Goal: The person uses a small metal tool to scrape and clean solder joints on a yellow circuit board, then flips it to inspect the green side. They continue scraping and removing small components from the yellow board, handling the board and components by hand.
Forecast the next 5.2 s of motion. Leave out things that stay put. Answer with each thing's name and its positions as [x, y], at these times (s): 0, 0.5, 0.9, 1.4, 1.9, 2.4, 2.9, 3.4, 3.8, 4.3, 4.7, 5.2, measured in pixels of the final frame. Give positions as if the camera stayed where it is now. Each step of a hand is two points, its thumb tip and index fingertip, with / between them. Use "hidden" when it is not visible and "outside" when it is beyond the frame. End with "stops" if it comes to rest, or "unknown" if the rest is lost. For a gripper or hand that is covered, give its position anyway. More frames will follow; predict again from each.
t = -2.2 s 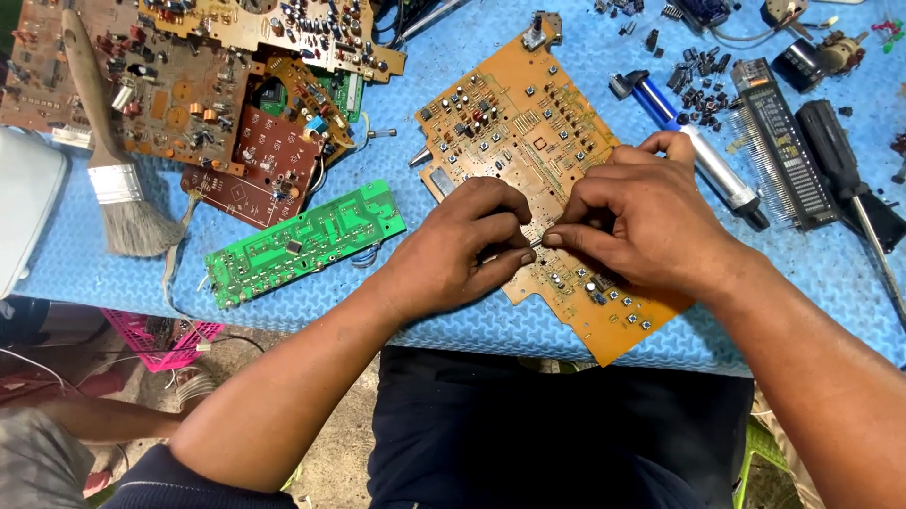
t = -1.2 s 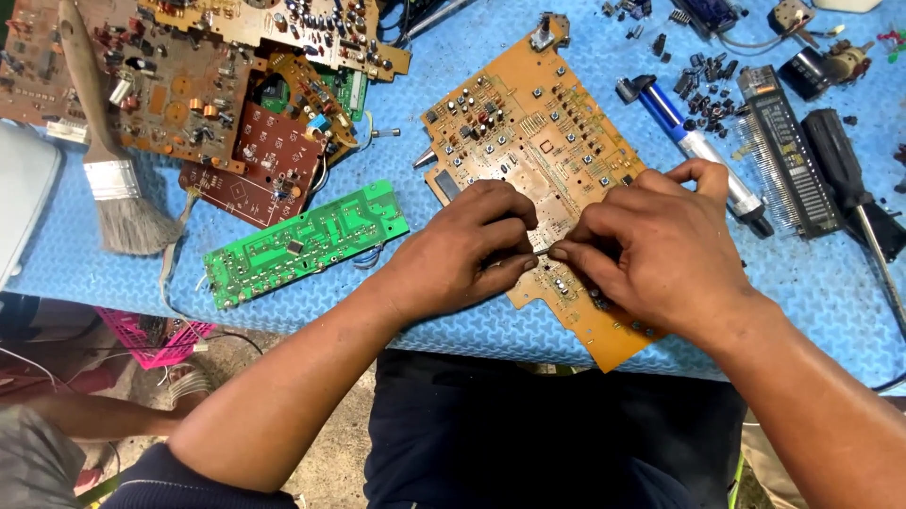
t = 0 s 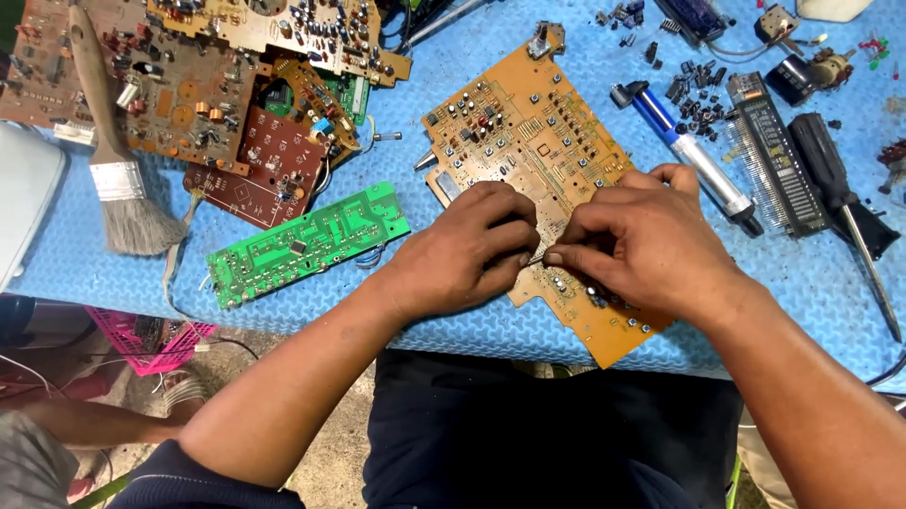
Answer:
small screwdriver with amber handle: hidden [561, 205] [541, 192] hidden hidden hidden hidden hidden hidden [767, 223] [756, 236] [816, 247]
tiny dark electronic component: hidden [505, 198] [492, 189] [492, 185] [492, 184] [486, 186] [484, 181] hidden hidden hidden hidden hidden
left hand: [526, 251]/[526, 249] [489, 192]/[494, 193] [485, 192]/[494, 187] [480, 188]/[495, 187] [482, 191]/[502, 181] [476, 192]/[493, 184] [476, 185]/[492, 184] [443, 168]/[483, 181] [413, 164]/[449, 184] [471, 195]/[480, 190] [529, 318]/[574, 272] [540, 310]/[565, 274]
right hand: [545, 264]/[574, 264] [524, 218]/[534, 181] [499, 194]/[499, 180] [499, 212]/[487, 169] [496, 198]/[493, 165] [488, 197]/[487, 178] [486, 192]/[483, 167] [674, 114]/[672, 91] [733, 77]/[733, 60] [788, 242]/[790, 192] [796, 257]/[793, 232] [736, 274]/[730, 241]

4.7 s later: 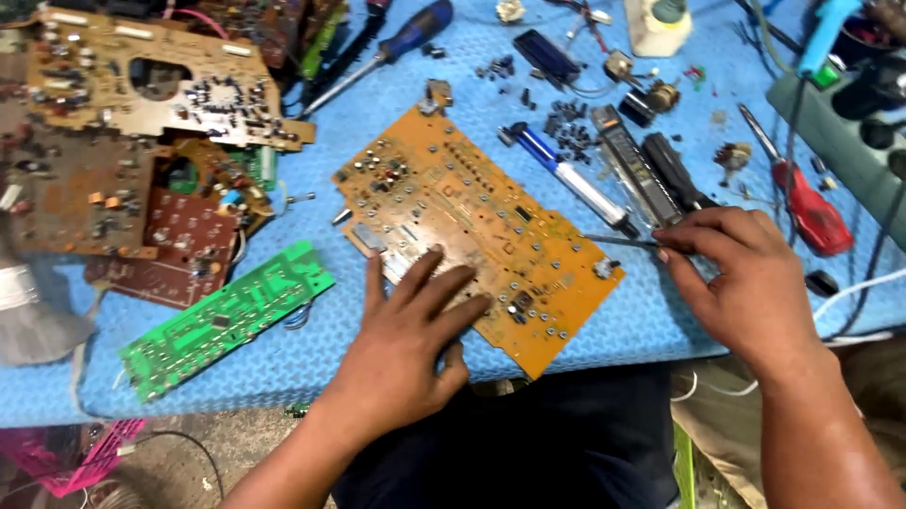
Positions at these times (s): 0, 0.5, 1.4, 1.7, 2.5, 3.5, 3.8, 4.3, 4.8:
large yellow circuit board with green underside: [474, 238] [471, 234] [464, 229] [457, 226] [461, 223] [469, 227] [439, 214] [463, 234] [476, 157]
left hand: [456, 352]/[488, 302] [465, 343]/[482, 305] [578, 360]/[552, 263] [605, 348]/[566, 252] [607, 346]/[567, 253] [405, 108]/[379, 94] [337, 74]/[334, 105] [317, 226]/[329, 203] [330, 84]/[328, 30]
right hand: [666, 256]/[660, 236] [624, 279]/[615, 251] [619, 275]/[622, 273] [612, 272]/[614, 272] [621, 274]/[615, 267] [601, 265]/[606, 264] [602, 233]/[620, 241] [575, 139]/[586, 72] [594, 90]/[595, 52]

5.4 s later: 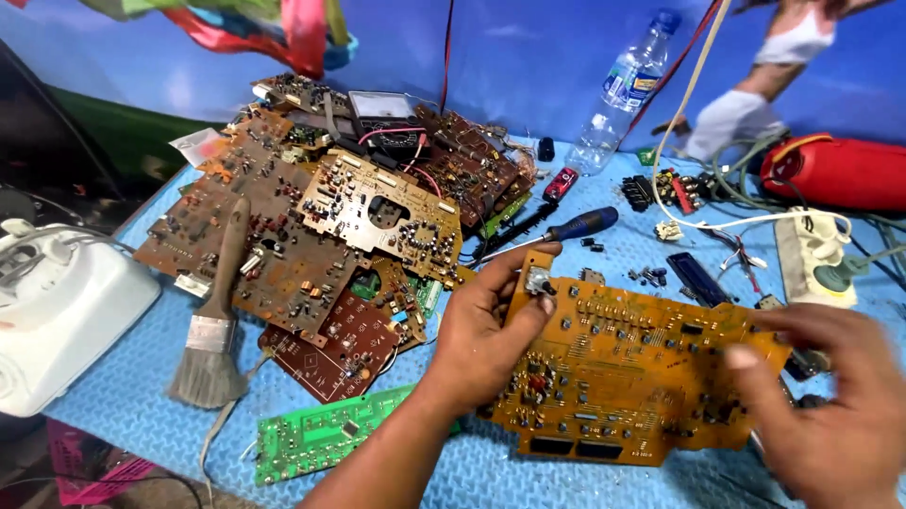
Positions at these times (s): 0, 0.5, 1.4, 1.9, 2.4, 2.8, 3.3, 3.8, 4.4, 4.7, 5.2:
large yellow circuit board with green underside: [637, 365] [585, 398] [567, 392] stops
left hand: [548, 303]/[560, 255] [536, 303]/[555, 240] [524, 303]/[551, 234] [524, 299]/[548, 231] [525, 300]/[551, 235] [524, 304]/[553, 237] [525, 305]/[554, 238] [535, 304]/[557, 240] [531, 300]/[552, 238] [530, 304]/[554, 239] [525, 309]/[560, 242]
right hand: [735, 348]/[759, 319] [552, 299]/[584, 311] [544, 303]/[568, 302] [550, 295]/[575, 303] [545, 304]/[578, 300] [533, 308]/[576, 277] [543, 306]/[583, 286] [551, 300]/[582, 291] [535, 308]/[592, 285] [546, 302]/[595, 296] [561, 303]/[577, 304]

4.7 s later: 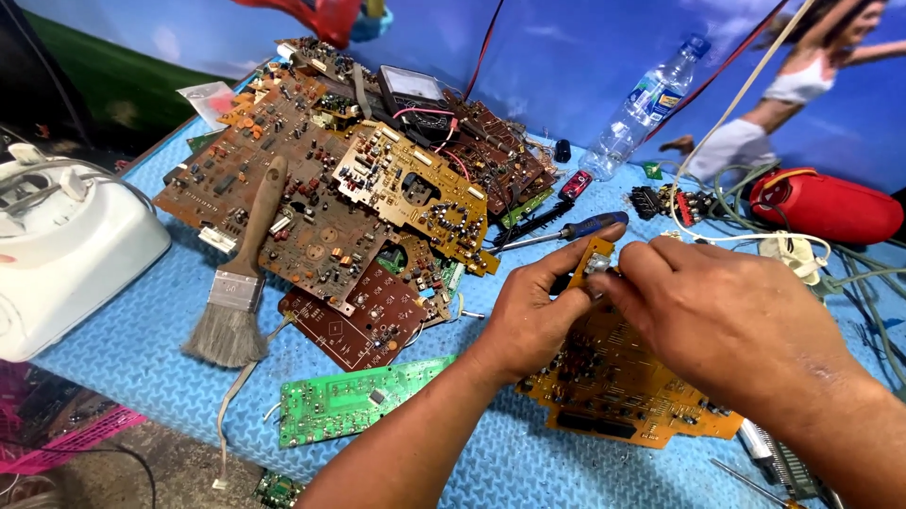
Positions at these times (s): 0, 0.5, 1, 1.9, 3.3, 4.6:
large yellow circuit board with green underside: [619, 368] [620, 369] [617, 361] [620, 366] [645, 357] [613, 346]
left hand: [593, 288]/[620, 231] [586, 293]/[626, 233] [591, 285]/[621, 228] [595, 287]/[622, 231] [580, 288]/[597, 229] [560, 287]/[562, 225]
right hand: [605, 288]/[652, 287] [626, 290]/[643, 291] [625, 291]/[647, 294] [632, 295]/[650, 288] [808, 353]/[831, 359] [785, 348]/[791, 367]

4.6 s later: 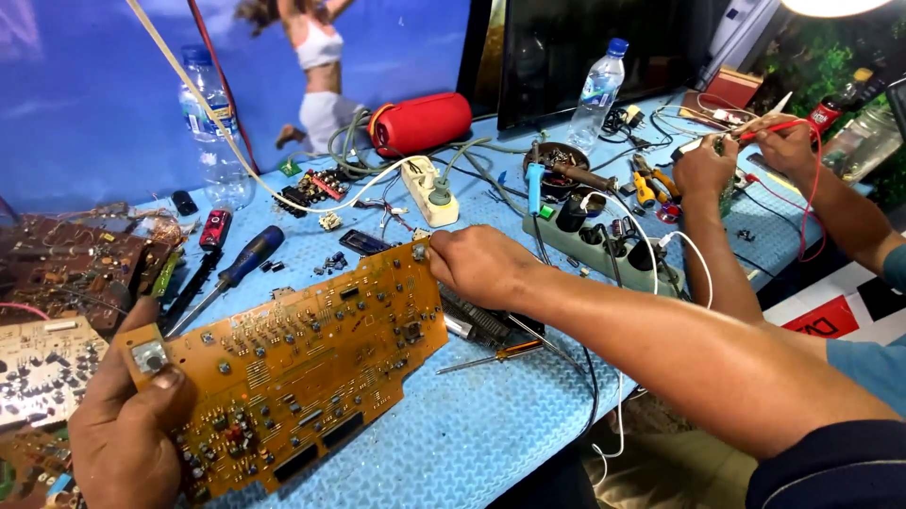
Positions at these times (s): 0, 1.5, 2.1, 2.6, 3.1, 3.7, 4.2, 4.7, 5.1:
large yellow circuit board with green underside: [297, 365] [306, 355] [317, 355] [289, 337] [326, 411] [329, 412] [323, 420] stops
left hand: [175, 373]/[144, 310] [213, 365]/[186, 305] [174, 372]/[154, 312] [99, 366]/[75, 325] outside outside unknown

